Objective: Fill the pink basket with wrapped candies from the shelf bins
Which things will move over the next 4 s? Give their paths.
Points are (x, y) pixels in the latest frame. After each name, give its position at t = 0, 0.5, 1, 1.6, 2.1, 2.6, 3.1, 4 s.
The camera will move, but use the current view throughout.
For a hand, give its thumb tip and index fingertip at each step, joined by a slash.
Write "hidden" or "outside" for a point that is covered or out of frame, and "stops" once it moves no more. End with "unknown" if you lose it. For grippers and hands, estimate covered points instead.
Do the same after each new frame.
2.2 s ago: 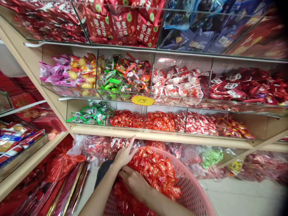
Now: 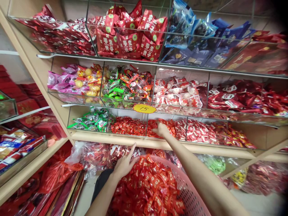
pink perforated plastic basket: (152, 196) (153, 195) (153, 195) (154, 205) (153, 203) stops
right hand: (152, 130)/(156, 123) (158, 123)/(159, 123) (160, 120)/(162, 121) (145, 162)/(145, 161) (141, 159)/(142, 158) (156, 164)/(155, 163) (163, 171)/(162, 165) (166, 163)/(165, 157)

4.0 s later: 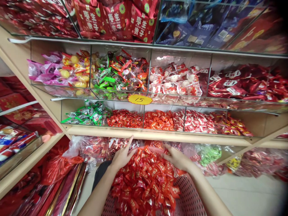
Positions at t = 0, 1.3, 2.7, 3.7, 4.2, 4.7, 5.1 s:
pink perforated plastic basket: (148, 190) (150, 192) (149, 192) (151, 193) (152, 191) (149, 187) (146, 176)
left hand: (135, 150)/(130, 137) (135, 150)/(131, 138) (135, 150)/(130, 138) (134, 149)/(131, 138) (132, 149)/(129, 139) (131, 148)/(130, 139) (132, 147)/(131, 145)
right hand: (163, 154)/(162, 148) (155, 174)/(153, 172) (154, 152)/(153, 149) (134, 162)/(134, 168) (110, 190)/(113, 189) (135, 141)/(136, 143) (145, 114)/(144, 112)

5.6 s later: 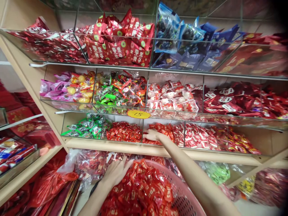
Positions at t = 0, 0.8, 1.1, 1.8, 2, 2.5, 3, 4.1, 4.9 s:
pink perforated plastic basket: (146, 199) (147, 199) (144, 194) (146, 198) (147, 205) outside outside outside outside
left hand: (131, 161)/(128, 157) (128, 161)/(126, 171) (129, 159)/(125, 168) (129, 163)/(125, 170) (129, 163)/(125, 170) (128, 165)/(126, 170) (128, 166)/(126, 169) (127, 166)/(125, 172) (127, 166)/(125, 171)
right hand: (143, 137)/(142, 134) (145, 137)/(143, 135) (143, 142)/(142, 137) (159, 123)/(159, 125) (161, 129)/(161, 133) (147, 191)/(147, 189) (154, 189)/(150, 191) (148, 176)/(150, 172) (158, 164)/(154, 163)

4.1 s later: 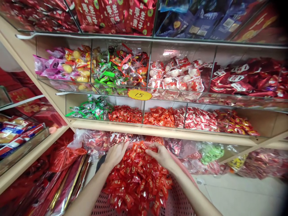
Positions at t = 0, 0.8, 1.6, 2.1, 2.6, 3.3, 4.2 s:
pink perforated plastic basket: (144, 187) (145, 185) (144, 185) (145, 185) (145, 183) (145, 181) (145, 180)
right hand: (147, 150)/(149, 148) (156, 142)/(153, 141) (161, 136)/(156, 137) (163, 145)/(161, 135) (159, 151)/(159, 145) (147, 125)/(154, 118) (151, 117)/(153, 117)

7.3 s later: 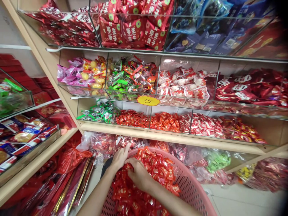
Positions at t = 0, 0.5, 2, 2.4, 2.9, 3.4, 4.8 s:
pink perforated plastic basket: (155, 191) (153, 191) (152, 188) (152, 183) (152, 182) (152, 182) (152, 189)
left hand: (129, 145)/(132, 154) (128, 145)/(132, 154) (126, 140)/(130, 147) (128, 139)/(130, 147) (130, 140)/(131, 147) (130, 141)/(131, 148) (130, 143)/(131, 149)
right hand: (131, 172)/(123, 165) (131, 160)/(129, 157) (133, 157)/(129, 149) (164, 124)/(172, 123) unknown

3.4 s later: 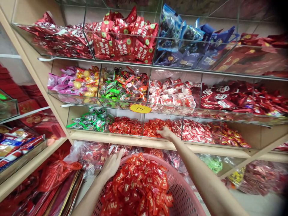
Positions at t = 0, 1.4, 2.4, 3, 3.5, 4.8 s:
pink perforated plastic basket: (146, 194) (146, 203) stops
right hand: (156, 131)/(158, 133) (147, 171)/(143, 169) (155, 152)/(151, 155) (149, 150)/(150, 152) (148, 150)/(148, 152) (151, 157)/(149, 156)

